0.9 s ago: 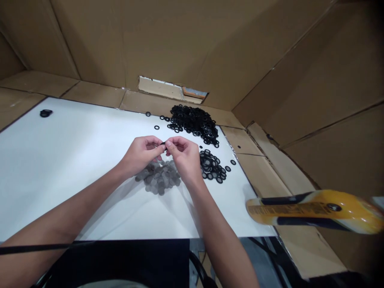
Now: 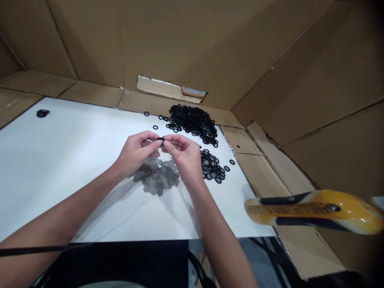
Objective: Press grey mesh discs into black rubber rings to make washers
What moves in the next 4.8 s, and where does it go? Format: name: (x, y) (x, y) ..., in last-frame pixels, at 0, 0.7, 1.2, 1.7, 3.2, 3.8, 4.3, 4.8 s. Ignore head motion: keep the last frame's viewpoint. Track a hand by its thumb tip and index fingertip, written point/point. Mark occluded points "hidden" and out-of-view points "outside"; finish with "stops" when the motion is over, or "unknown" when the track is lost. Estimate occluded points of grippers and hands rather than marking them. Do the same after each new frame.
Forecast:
black rubber ring with grey mesh disc: (160, 141) (160, 150) (162, 154) (164, 153) (166, 178) (168, 184) (164, 147) (163, 143)
left hand: (166, 142)/(161, 143) (149, 156)/(161, 158) (154, 161)/(164, 173) (155, 156)/(164, 154) (147, 184)/(165, 176) (158, 184)/(169, 182) (165, 147)/(168, 148) (166, 143)/(166, 149)
right hand: (162, 141)/(163, 140) (170, 153)/(163, 150) (167, 155)/(162, 147) (175, 153)/(164, 148) (183, 169)/(170, 172) (180, 174)/(171, 179) (166, 156)/(171, 155) (165, 143)/(168, 148)

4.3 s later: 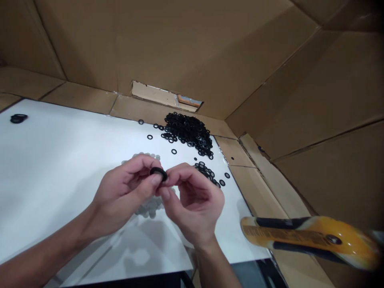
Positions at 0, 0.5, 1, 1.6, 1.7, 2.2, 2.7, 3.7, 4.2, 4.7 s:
black rubber ring with grey mesh disc: (158, 174) (157, 167) (156, 167) (155, 166) (155, 166) (154, 164) (154, 168) (158, 196) stops
left hand: (160, 173)/(163, 175) (161, 167)/(160, 173) (161, 166)/(161, 173) (160, 166)/(160, 174) (160, 165)/(160, 173) (160, 163)/(159, 169) (146, 169)/(159, 169) (140, 205)/(158, 224) (139, 206)/(163, 199) unknown
right hand: (161, 186)/(167, 187) (160, 169)/(163, 173) (159, 168)/(162, 173) (159, 167)/(160, 171) (159, 167)/(160, 171) (158, 166)/(158, 171) (164, 170)/(159, 170) (164, 191)/(161, 186) (168, 192)/(165, 193) (164, 203)/(160, 204)

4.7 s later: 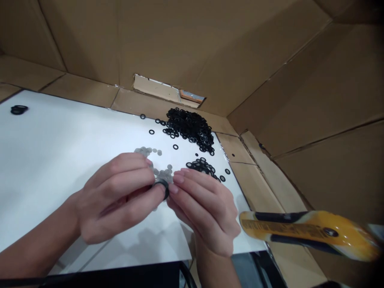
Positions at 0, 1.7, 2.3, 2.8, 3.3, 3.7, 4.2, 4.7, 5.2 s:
black rubber ring with grey mesh disc: (162, 189) (160, 207) (158, 211) (166, 204) (161, 161) (161, 163) (159, 160) (161, 157) (162, 159)
right hand: (169, 195)/(165, 194) (174, 202)/(166, 209) (174, 199)/(165, 209) (180, 196)/(174, 198) (166, 160)/(167, 164) (165, 162)/(166, 167) (164, 161)/(165, 166) (166, 160)/(167, 163) (168, 157)/(167, 160)

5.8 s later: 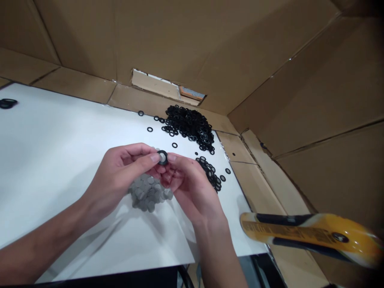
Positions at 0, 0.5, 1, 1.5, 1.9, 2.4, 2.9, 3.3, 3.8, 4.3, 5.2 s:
black rubber ring with grey mesh disc: (162, 158) (158, 157) (157, 156) (158, 156) (157, 156) (157, 155) (158, 154) (158, 154) (157, 158) (152, 188) (152, 194)
left hand: (162, 154)/(166, 159) (161, 153)/(162, 155) (161, 151)/(162, 161) (163, 153)/(165, 159) (161, 151)/(162, 161) (162, 151)/(163, 161) (164, 153)/(162, 160) (164, 153)/(163, 162) (150, 158)/(159, 151) unknown
right hand: (167, 153)/(163, 165) (163, 155)/(161, 165) (161, 154)/(160, 163) (162, 156)/(161, 164) (164, 154)/(162, 162) (162, 156)/(161, 163) (166, 151)/(163, 158) (165, 152)/(164, 153) (169, 163)/(164, 162) (170, 191)/(163, 211) (157, 198)/(153, 227)

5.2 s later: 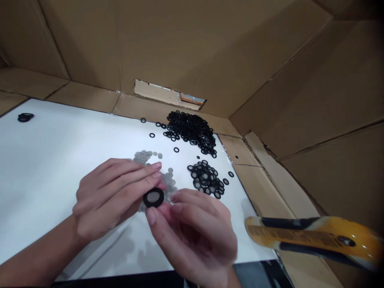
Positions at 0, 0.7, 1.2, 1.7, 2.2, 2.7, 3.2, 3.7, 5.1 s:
black rubber ring with grey mesh disc: (154, 197) (153, 196) (163, 169) (158, 162) (157, 162) (158, 160) (160, 164) (156, 163) (157, 158)
left hand: (158, 190)/(173, 181) (156, 189)/(170, 177) (160, 175)/(162, 168) (159, 164)/(159, 166) (159, 163)/(158, 166) (160, 163)/(159, 163) (159, 167)/(161, 168) (159, 164)/(158, 165) (159, 162)/(157, 160)
right hand: (158, 201)/(154, 225) (158, 204)/(154, 227) (168, 173)/(170, 168) (162, 163)/(163, 164) (163, 163)/(163, 166) (164, 161)/(165, 160) (168, 162)/(164, 166) (163, 161)/(161, 166) (164, 160)/(161, 164)

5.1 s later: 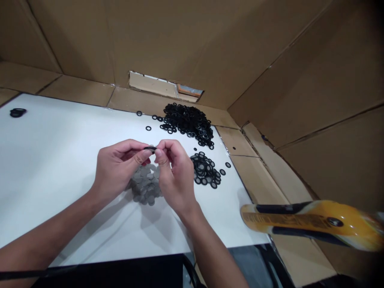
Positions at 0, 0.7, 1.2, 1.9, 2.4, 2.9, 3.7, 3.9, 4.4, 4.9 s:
black rubber ring with grey mesh disc: (151, 149) (149, 168) (151, 153) (150, 150) (151, 156) (147, 180) (149, 182) (153, 163) (150, 165) (152, 161)
left hand: (152, 152)/(151, 150) (139, 166)/(149, 160) (152, 154)/(153, 146) (150, 151)/(153, 154) (146, 159)/(154, 155) (132, 187)/(147, 181) (128, 189)/(133, 180) (147, 169)/(154, 164) (146, 175)/(150, 166) (149, 172)/(146, 146)
right hand: (158, 150)/(155, 155) (161, 177)/(148, 188) (153, 163)/(150, 159) (156, 153)/(154, 155) (162, 156)/(156, 156) (161, 180)/(152, 181) (162, 175)/(151, 175) (160, 163)/(156, 160) (152, 160)/(149, 162) (152, 163)/(148, 163)

